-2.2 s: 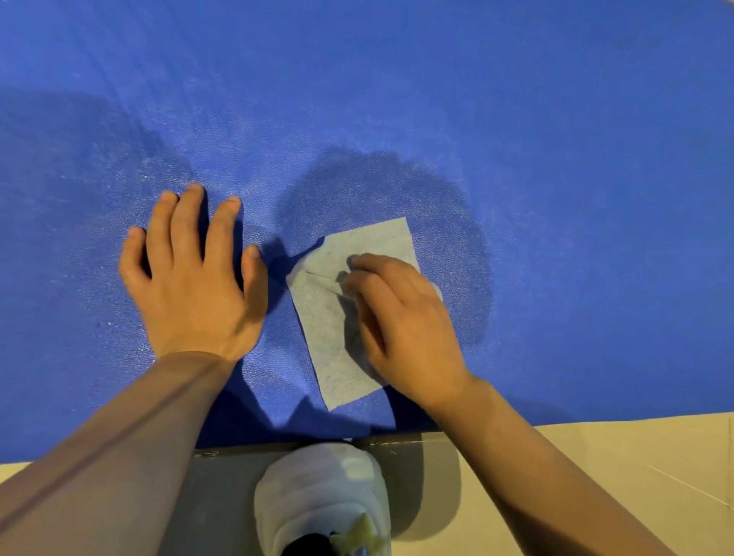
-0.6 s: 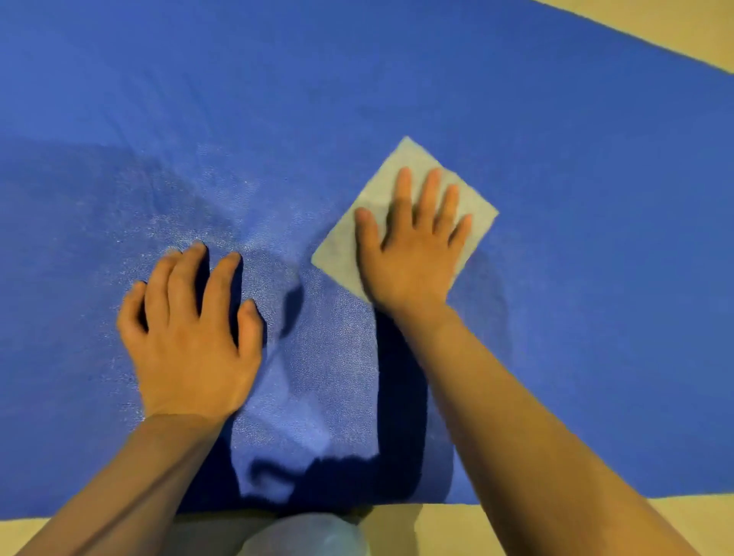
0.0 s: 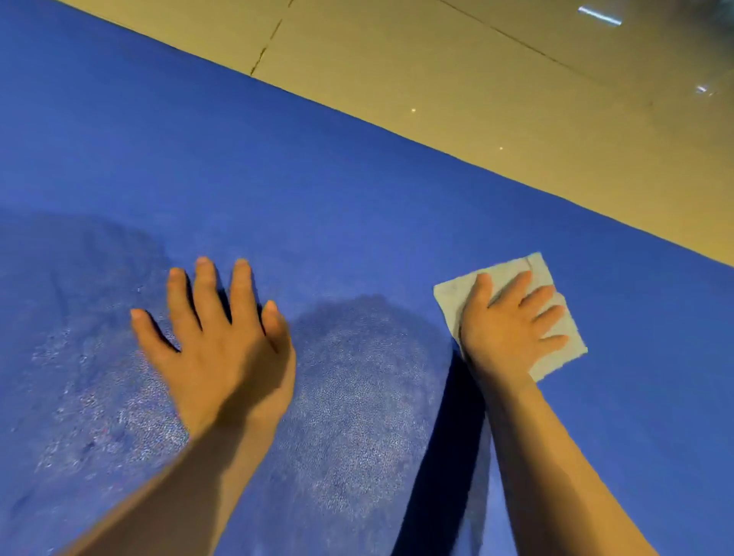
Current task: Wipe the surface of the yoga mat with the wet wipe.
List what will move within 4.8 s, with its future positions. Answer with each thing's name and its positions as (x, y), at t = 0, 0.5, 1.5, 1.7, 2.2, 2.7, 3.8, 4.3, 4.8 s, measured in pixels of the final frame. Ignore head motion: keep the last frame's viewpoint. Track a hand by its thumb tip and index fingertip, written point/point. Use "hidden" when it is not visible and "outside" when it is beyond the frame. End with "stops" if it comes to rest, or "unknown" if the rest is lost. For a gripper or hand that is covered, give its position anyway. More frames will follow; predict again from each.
white wet wipe: (512, 319) (502, 256) (567, 246) (476, 204) (573, 265) (354, 230) (311, 370) (535, 498) (398, 462)
left hand: (258, 308)/(228, 273) (258, 309)/(228, 273) (264, 308)/(233, 270) (263, 310)/(233, 271) (271, 310)/(245, 259) (269, 305)/(248, 254) (223, 425)/(202, 374) (214, 429)/(207, 372) outside/(43, 518)
right hand: (491, 280)/(536, 276) (476, 233)/(500, 212) (552, 205)/(579, 211) (453, 175)/(489, 164) (552, 236)/(582, 230) (311, 226)/(331, 186) (258, 372)/(292, 315) (492, 463)/(521, 440) (348, 448)/(393, 381)

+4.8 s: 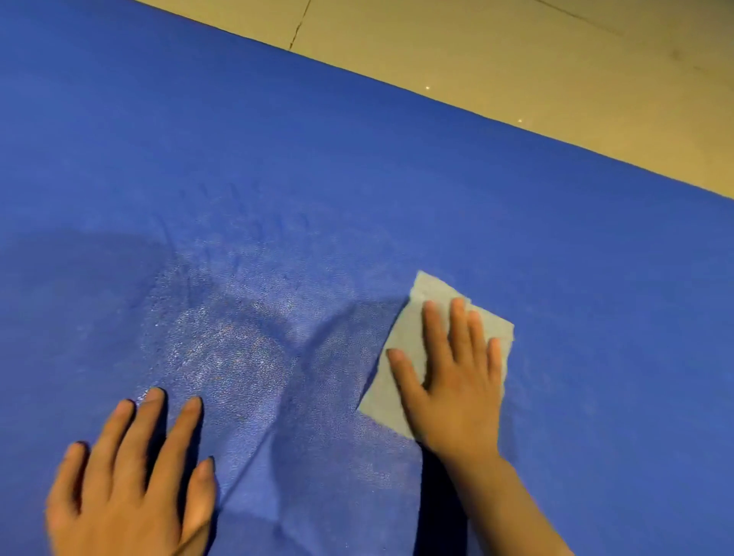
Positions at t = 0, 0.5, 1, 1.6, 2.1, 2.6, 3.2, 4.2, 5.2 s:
white wet wipe: (439, 365) (381, 543) (292, 474) (297, 472) outside (225, 504) (236, 511) (342, 427) (259, 455)
left hand: (198, 448)/(178, 391) (192, 455)/(178, 402) (187, 450)/(179, 397) (270, 429)/(258, 375) (28, 469)/outside (275, 536)/(296, 459) (307, 521)/(299, 439) (387, 464)/(398, 407) (298, 510)/(319, 432)
right hand: (398, 351)/(430, 305) outside/(343, 471) (218, 470)/(254, 391) (411, 455)/(429, 405) (409, 458)/(432, 405) stops

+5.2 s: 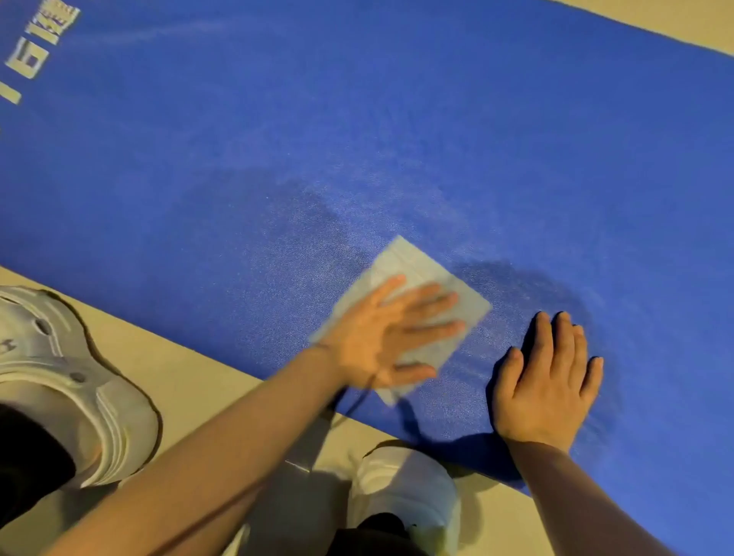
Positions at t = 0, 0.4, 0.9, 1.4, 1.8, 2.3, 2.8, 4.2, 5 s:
white wet wipe: (399, 321) (301, 192) (347, 219) (478, 223) (371, 164) (470, 301) (345, 124) (423, 349) (450, 341)
left hand: (424, 363)/(445, 318) (351, 186)/(329, 150) (393, 218)/(377, 187) (514, 243)/(516, 211) (402, 161)/(408, 122) (498, 326)/(498, 295) (395, 122)/(377, 81) (438, 379)/(461, 342) (480, 377)/(492, 332)

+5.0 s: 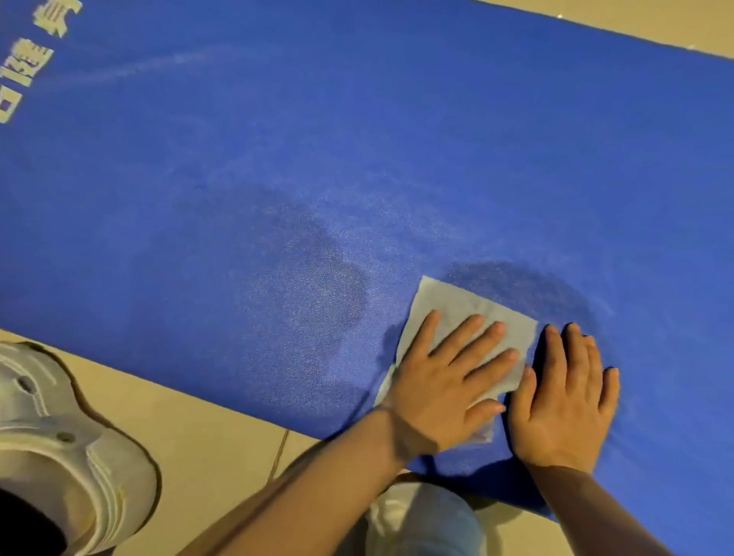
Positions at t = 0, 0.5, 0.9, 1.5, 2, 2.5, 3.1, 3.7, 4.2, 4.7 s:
white wet wipe: (456, 360) (391, 186) (450, 319) (451, 319) (452, 318) (656, 420) (656, 340) (498, 338) (531, 223) (358, 118)
left hand: (492, 397)/(500, 349) (446, 193)/(429, 153) (500, 346)/(491, 288) (365, 343)/(355, 302) (363, 336)/(350, 300) (360, 335)/(349, 297) (355, 335)/(351, 301) (350, 333)/(355, 304) (282, 146)/(262, 125) (282, 150)/(256, 137)
right hand: (535, 367)/(559, 332) (531, 367)/(557, 331) (532, 365)/(557, 331) (531, 367)/(554, 332) (443, 287)/(467, 255) (646, 389)/(696, 392) (622, 322)/(672, 291) (463, 315)/(497, 282) (504, 185)/(563, 167) (324, 91)/(347, 67)

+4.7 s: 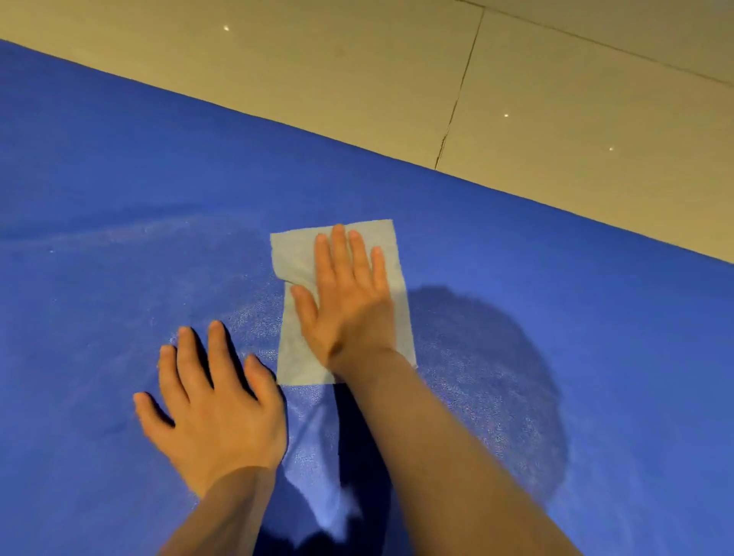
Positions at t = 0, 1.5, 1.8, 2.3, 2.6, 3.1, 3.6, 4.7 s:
white wet wipe: (343, 303) (507, 233) (333, 222) (610, 263) (460, 237) (486, 282) (333, 261) (340, 312)
left hand: (244, 363)/(210, 333) (255, 357)/(217, 329) (248, 361)/(219, 326) (248, 358)/(218, 319) (253, 361)/(217, 331) (249, 362)/(219, 326) (249, 364)/(212, 334) (247, 360)/(210, 328)
right hand: (302, 281)/(331, 244) (492, 202)/(543, 200) (292, 217)/(303, 171) (572, 233)/(614, 223) (408, 204)/(450, 181) (449, 262)/(473, 229) (282, 251)/(295, 220) (280, 314)/(282, 270)

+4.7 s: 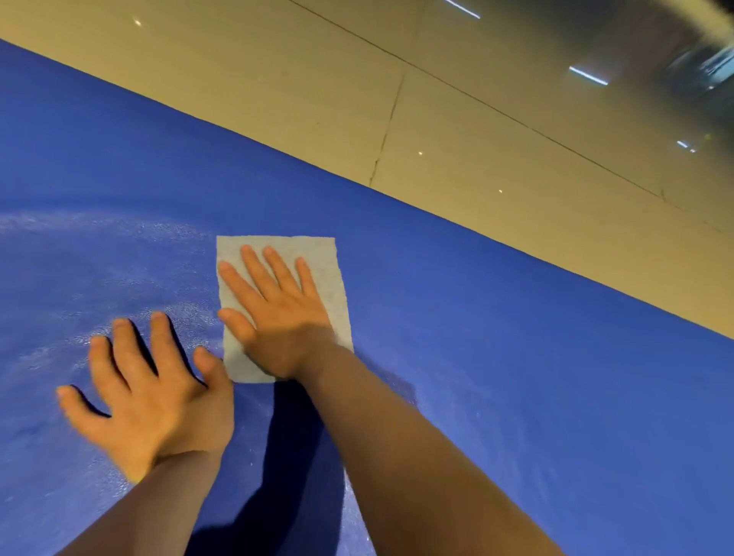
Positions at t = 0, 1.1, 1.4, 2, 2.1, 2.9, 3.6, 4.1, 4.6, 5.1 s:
white wet wipe: (284, 308) (518, 405) (432, 372) (540, 517) (523, 525) (212, 421) (293, 508) outside outside outside
left hand: (190, 353)/(146, 323) (183, 350)/(146, 323) (187, 352)/(146, 321) (191, 348)/(152, 315) (199, 355)/(163, 318) (59, 547)/(57, 465) (59, 546)/(58, 464) (53, 542)/(56, 464) (56, 536)/(52, 464) (60, 535)/(59, 458)
right hand: (226, 309)/(227, 267) (495, 364)/(516, 347) (408, 344)/(434, 314) (507, 481)/(528, 442) (492, 484)/(518, 448) (137, 427)/(165, 366) (242, 480)/(291, 431) outside/(509, 535) outside outside

